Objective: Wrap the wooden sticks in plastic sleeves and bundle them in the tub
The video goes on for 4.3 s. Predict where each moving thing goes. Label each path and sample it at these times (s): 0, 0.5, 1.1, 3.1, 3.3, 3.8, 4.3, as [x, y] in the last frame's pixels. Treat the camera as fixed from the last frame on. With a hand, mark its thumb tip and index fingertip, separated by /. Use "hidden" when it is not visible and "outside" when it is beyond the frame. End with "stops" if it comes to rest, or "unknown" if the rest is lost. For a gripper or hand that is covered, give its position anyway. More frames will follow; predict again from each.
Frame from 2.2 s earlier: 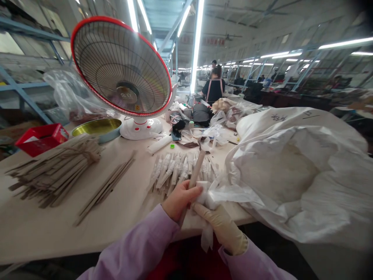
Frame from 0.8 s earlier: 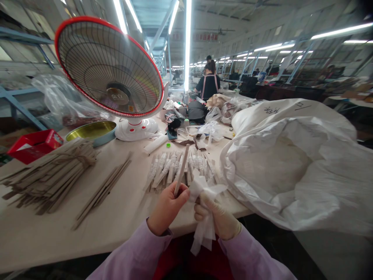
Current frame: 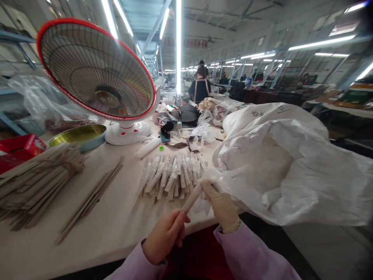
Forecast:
flat wooden stick: [191, 201] [184, 189] [183, 186] hidden hidden hidden hidden
flat wooden stick: hidden hidden hidden [119, 170] [153, 178] [171, 189] [182, 183]
bunch of clear plastic sleeves: [207, 196] [200, 201] [191, 201] [190, 188] [200, 185] [202, 187] [189, 197]
left hand: [186, 211]/[190, 222] [169, 208]/[165, 221] [165, 204]/[165, 215] [105, 185]/[107, 183] [126, 198]/[129, 196] [145, 207]/[146, 206] [162, 205]/[160, 211]
right hand: [199, 187]/[206, 198] [194, 185]/[197, 198] [186, 184]/[183, 190] [187, 183]/[191, 181] [197, 169]/[198, 173] [201, 169]/[201, 175] [187, 182]/[188, 193]

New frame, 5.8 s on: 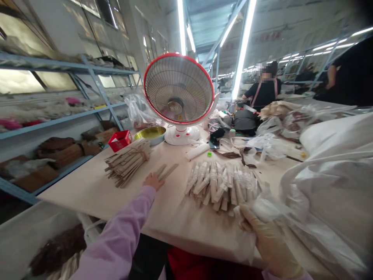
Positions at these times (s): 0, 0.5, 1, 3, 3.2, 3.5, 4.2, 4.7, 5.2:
handful of flat wooden sticks: [161, 174] [167, 175] [160, 182] [218, 177] [219, 176] [239, 183] [230, 198] [231, 203] [247, 210]
bunch of clear plastic sleeves: [255, 218] [254, 216] [252, 214] [251, 210] [255, 211] [256, 208] [285, 208] [290, 208] [285, 205]
left hand: [166, 181]/[162, 174] [167, 177]/[165, 175] [163, 186]/[162, 187] [218, 193]/[214, 189] [216, 192]/[213, 190] [232, 205]/[227, 203] [217, 219]/[215, 218] [214, 218]/[213, 213] [229, 224]/[226, 219]

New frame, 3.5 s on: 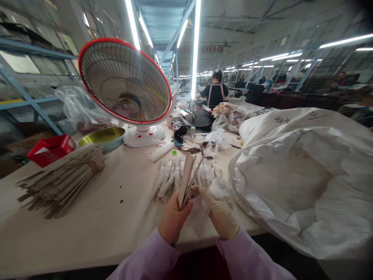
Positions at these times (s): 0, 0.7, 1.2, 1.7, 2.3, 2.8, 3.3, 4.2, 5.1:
handful of flat wooden sticks: [186, 184] [177, 202] [179, 206] [191, 209] [200, 209] [183, 177] [185, 188] [182, 191] [172, 175]
bunch of clear plastic sleeves: [210, 199] [229, 192] [231, 192] [228, 191] [220, 198] [214, 203] [226, 200] [207, 211] [210, 201]
left hand: [191, 202]/[187, 201] [177, 222]/[177, 220] [175, 222]/[174, 216] [189, 223]/[187, 217] [195, 226]/[194, 214] [188, 189]/[185, 193] [186, 209]/[185, 219] [182, 208]/[182, 207] [176, 190]/[174, 192]
right hand: [200, 190]/[195, 189] [222, 181]/[221, 191] [219, 184]/[219, 196] [212, 190]/[207, 201] unknown

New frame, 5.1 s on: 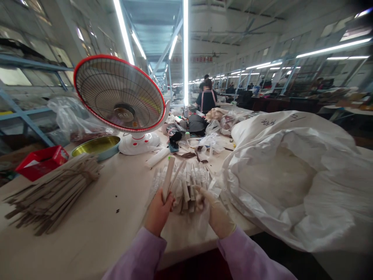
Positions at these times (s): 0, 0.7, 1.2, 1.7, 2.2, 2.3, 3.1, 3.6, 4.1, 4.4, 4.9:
handful of flat wooden sticks: [168, 181] [169, 193] [169, 204] [169, 204] [174, 200] [178, 202] [156, 195] [177, 199] [179, 213] [186, 213] [188, 218]
bunch of clear plastic sleeves: [205, 204] [208, 200] [220, 191] [219, 189] [217, 196] [214, 199] [203, 205] [198, 208] [214, 199] stops
right hand: [204, 189]/[197, 188] [194, 202]/[194, 206] [208, 188]/[212, 196] [208, 191]/[212, 200] [197, 201]/[198, 208] [192, 205]/[194, 210] [199, 192]/[193, 192] [205, 188]/[194, 186] [208, 192]/[210, 201] [209, 193]/[209, 197] [209, 194]/[209, 197]

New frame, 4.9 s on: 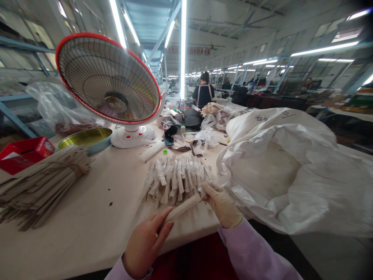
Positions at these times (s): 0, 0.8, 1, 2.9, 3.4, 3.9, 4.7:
bunch of clear plastic sleeves: [209, 188] [205, 196] [201, 206] hidden hidden hidden hidden
bundle of sleeved wooden sticks: [175, 178] [175, 178] [175, 178] [175, 178] [178, 179] [181, 181] [157, 191]
left hand: [171, 223]/[172, 209] [172, 220]/[171, 207] [175, 224]/[176, 210] [152, 175]/[154, 175] unknown
right hand: [203, 185]/[204, 188] [191, 199]/[192, 204] [184, 209]/[187, 220] [219, 170]/[217, 171] unknown

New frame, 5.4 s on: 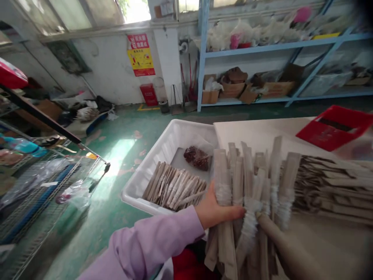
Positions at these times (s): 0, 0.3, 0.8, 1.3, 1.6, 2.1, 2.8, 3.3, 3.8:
bundle of sleeved wooden sticks: [251, 210] [187, 177] [189, 189] [194, 192] [193, 190] [193, 188] [191, 184] [197, 183] [195, 188]
left hand: [246, 215]/[228, 178] [184, 170]/[182, 164] [186, 188]/[183, 175] [190, 199]/[183, 181] [191, 198]/[183, 182] [192, 195]/[183, 180] [185, 195]/[182, 183] [215, 169]/[213, 171] [214, 172]/[213, 174]

